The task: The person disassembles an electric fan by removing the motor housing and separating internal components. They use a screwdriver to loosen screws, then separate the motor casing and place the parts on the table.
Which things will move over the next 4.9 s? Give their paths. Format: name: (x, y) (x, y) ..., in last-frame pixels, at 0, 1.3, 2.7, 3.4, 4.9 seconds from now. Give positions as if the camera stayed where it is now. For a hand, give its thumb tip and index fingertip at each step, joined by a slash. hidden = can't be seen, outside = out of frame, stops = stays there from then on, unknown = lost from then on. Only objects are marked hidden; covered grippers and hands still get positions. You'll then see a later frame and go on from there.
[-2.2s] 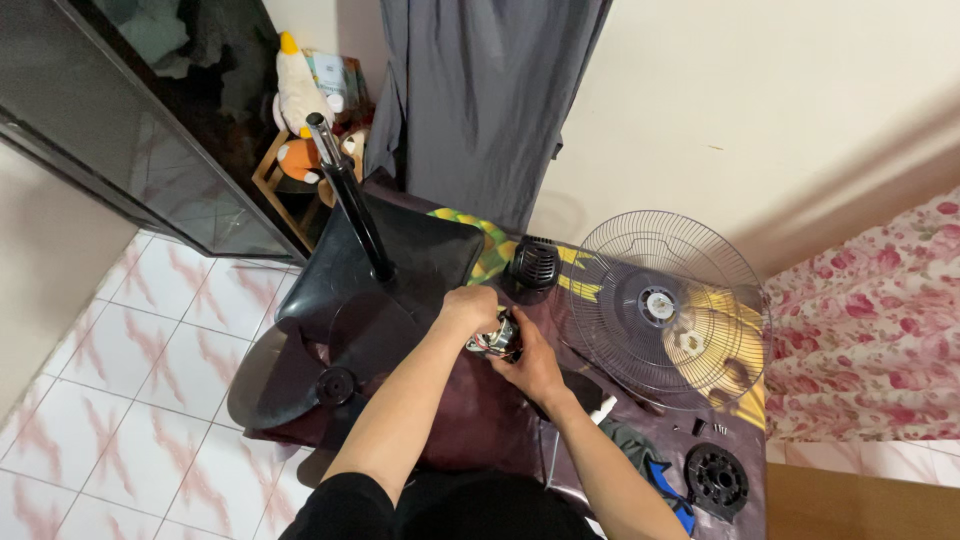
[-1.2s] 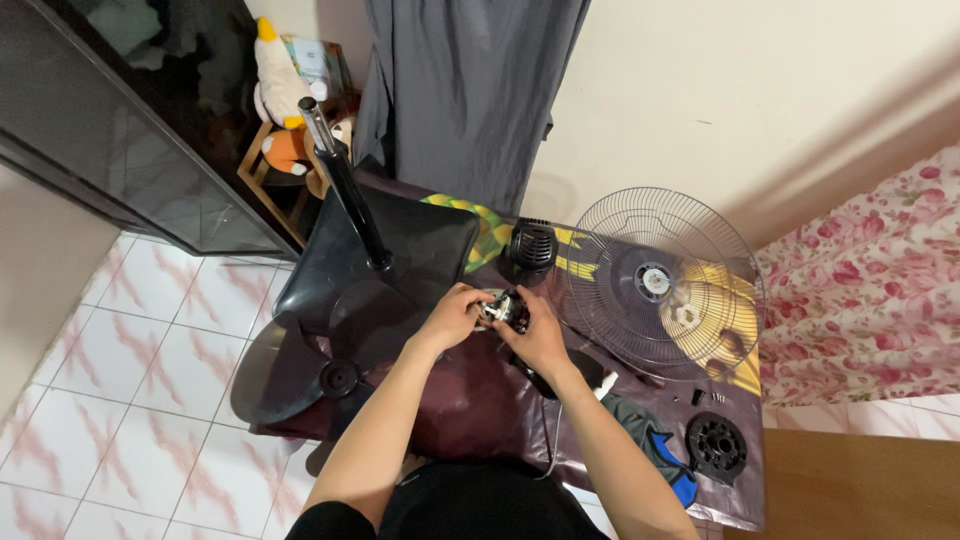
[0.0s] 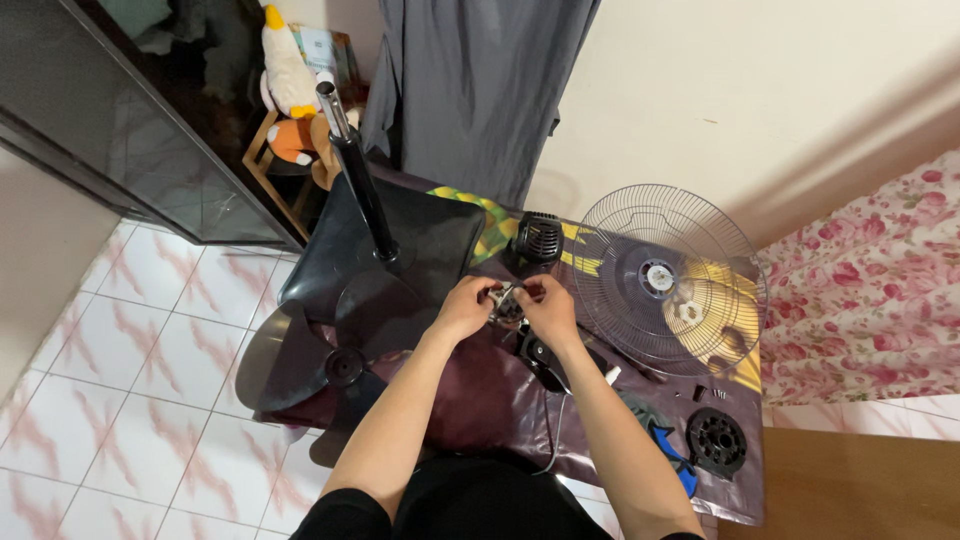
small grey and white oscillation gearbox: (507, 299) (510, 300) (519, 340) (520, 338) (528, 335)
left hand: (489, 299)/(497, 287) (490, 303)/(497, 287) (493, 304)/(497, 289) (500, 324)/(509, 300) (525, 352)/(517, 321)
right hand: (517, 293)/(528, 287) (528, 298)/(528, 284) (524, 359)/(532, 343) (529, 349)/(535, 333) (583, 363)/(583, 360)

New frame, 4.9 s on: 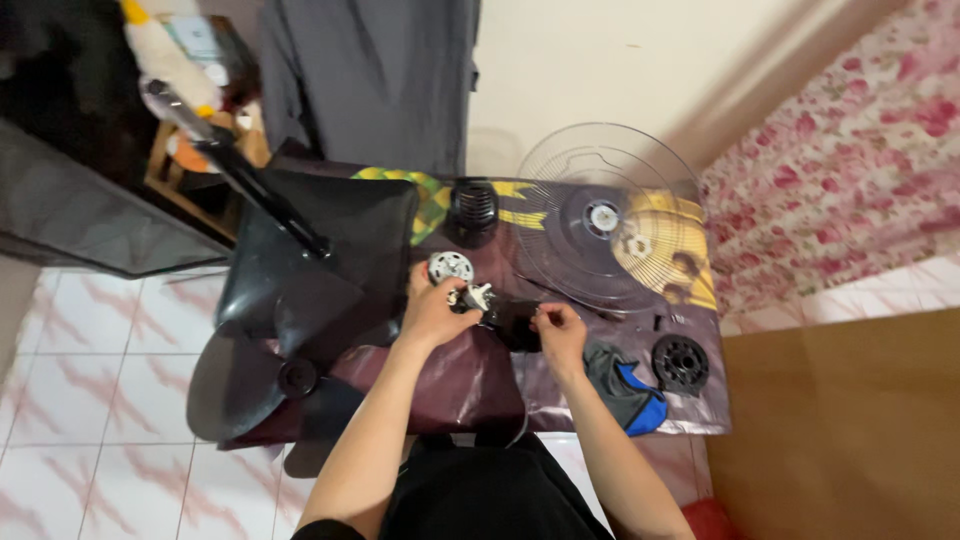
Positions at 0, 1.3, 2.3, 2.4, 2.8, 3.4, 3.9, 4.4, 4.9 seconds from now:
small metal screw: (540, 314) (631, 326) (619, 338) (619, 338) (619, 338) (619, 338) (619, 338) (619, 338) hidden
left hand: (476, 316)/(462, 287) (474, 312)/(460, 286) (473, 305)/(456, 287) (470, 305)/(454, 287) (464, 314)/(450, 289) (464, 298)/(449, 282) (465, 305)/(450, 286) stops
right hand: (541, 311)/(540, 309) (632, 324)/(638, 324) (522, 319)/(520, 311) (508, 305)/(501, 298) (494, 293)/(485, 291) (493, 304)/(491, 296) (492, 298)/(486, 294) (492, 294)/(495, 293) (573, 320)/(574, 316)

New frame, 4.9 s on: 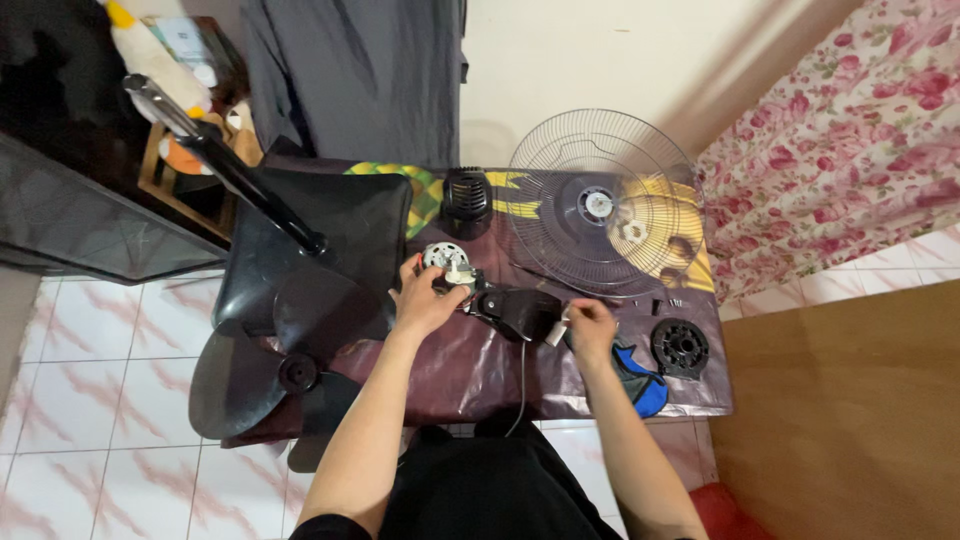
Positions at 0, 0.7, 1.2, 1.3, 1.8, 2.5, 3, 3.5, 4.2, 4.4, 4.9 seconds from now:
silver metal fan motor: (444, 262) (441, 263) (440, 263) (440, 263) (440, 266) (436, 266) (436, 267) (434, 267) (434, 276) stops
small grey and white oscillation gearbox: (459, 276) (454, 277) (454, 278) (455, 279) (456, 279) (459, 279) (459, 279) (460, 303) (438, 248) (434, 247) (432, 240)
left hand: (464, 292)/(446, 276) (459, 294)/(440, 279) (460, 295)/(437, 278) (460, 296)/(437, 279) (460, 296)/(439, 277) (440, 296)/(440, 285) (439, 303)/(433, 295) (423, 282)/(433, 288) (434, 310)/(413, 259) (444, 302)/(391, 278) (441, 297)/(434, 297)
right hand: (571, 306)/(571, 303) (624, 325)/(629, 319) (627, 321)/(638, 315) (629, 320)/(637, 313) (475, 306)/(484, 269) (473, 285)/(472, 270) (474, 279)/(478, 268) (472, 317)/(465, 286) (461, 233)/(456, 235) (456, 232)/(450, 237) (457, 226)/(444, 231)

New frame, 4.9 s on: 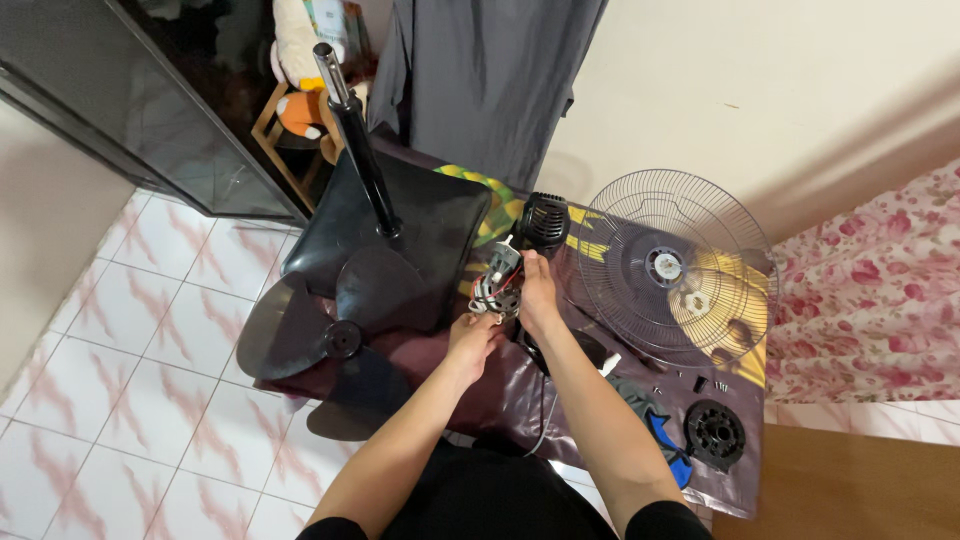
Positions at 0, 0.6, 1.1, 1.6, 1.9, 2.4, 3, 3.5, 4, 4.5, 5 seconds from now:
silver metal fan motor: (497, 295) (501, 293) (507, 279) (507, 279) (507, 278) (507, 277) (506, 277) (506, 280) (505, 283) (504, 289) (505, 291)
left hand: (496, 314)/(489, 313) (499, 313)/(472, 299) (509, 323)/(507, 311) (500, 318)/(501, 309) (492, 315)/(503, 309) (495, 316)/(500, 311) (496, 324)/(499, 311) (499, 325)/(501, 312) (478, 309)/(472, 303) (471, 267)/(470, 261) (508, 264)/(504, 256)

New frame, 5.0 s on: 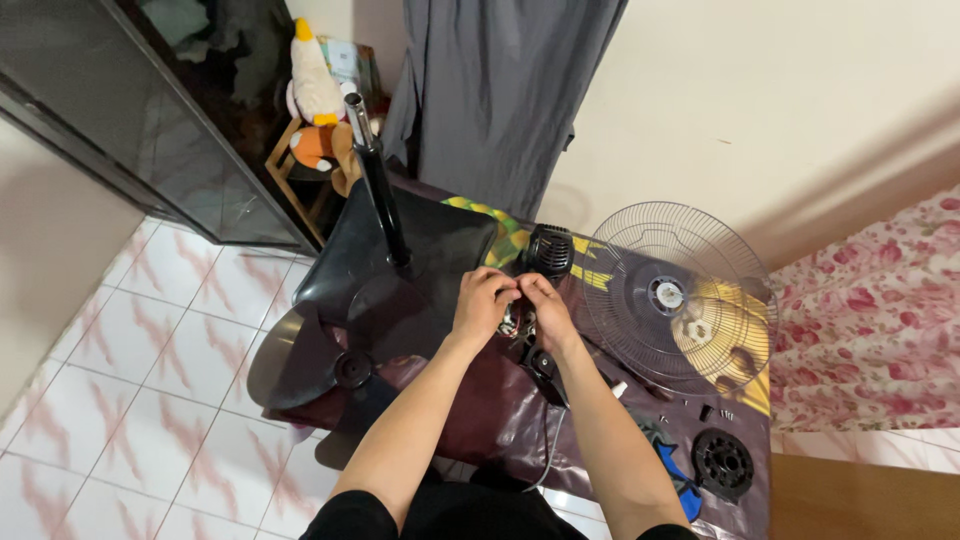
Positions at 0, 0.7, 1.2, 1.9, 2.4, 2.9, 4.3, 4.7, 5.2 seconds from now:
silver metal fan motor: (514, 320) (514, 318) (514, 314) (525, 311) (526, 313) (521, 318) (495, 305) stops
small grey and white oscillation gearbox: hidden hidden (505, 298) (514, 298) (515, 302) (507, 307) (447, 349) (452, 348) (456, 342)
left hand: (518, 292)/(514, 284) (518, 290)/(511, 285) (517, 314)/(500, 277) (522, 325)/(501, 287) (521, 327)/(497, 288) (518, 331)/(493, 294) (462, 375)/(447, 342) (462, 375)/(448, 343) (470, 380)/(464, 372)
right hand: (526, 281)/(520, 283) (525, 281)/(520, 287) (545, 278)/(542, 285) (615, 384)/(615, 383) (678, 434)/(681, 432) (586, 372)/(599, 360) (492, 340)/(520, 276) (490, 338)/(505, 284) (489, 334)/(521, 273)

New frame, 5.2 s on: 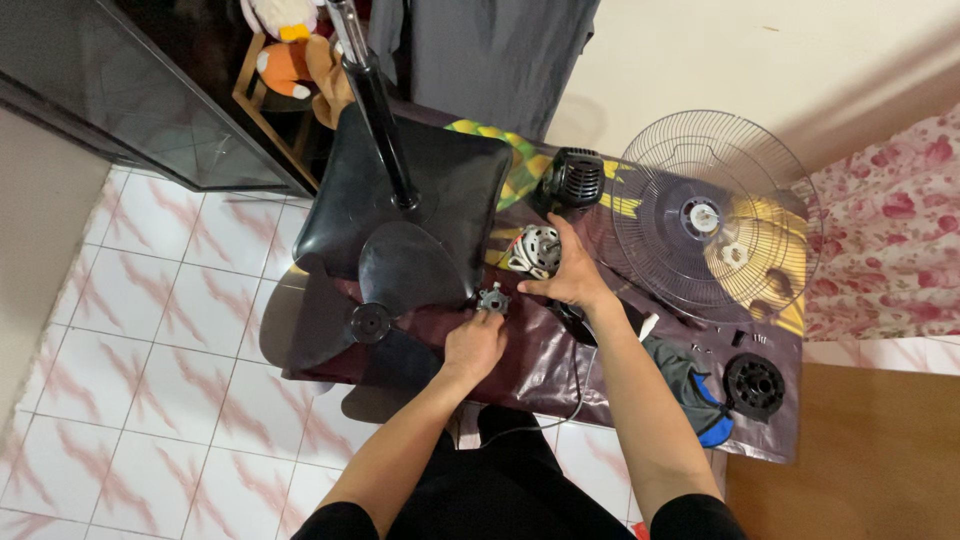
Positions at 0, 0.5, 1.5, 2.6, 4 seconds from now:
silver metal fan motor: (535, 252) (538, 249) (548, 245) (575, 252) (575, 252)
small grey and white oscillation gearbox: (492, 301) (493, 299) (505, 283) stops
left hand: (503, 332)/(496, 324) (502, 331)/(504, 322) (514, 322)/(502, 324) (562, 337)/(557, 323) (717, 354)/(710, 346)
right hand: (524, 287)/(553, 217) (547, 268)/(555, 243) (557, 272)/(572, 243) (567, 336)/(565, 332) (747, 342)/(746, 338)

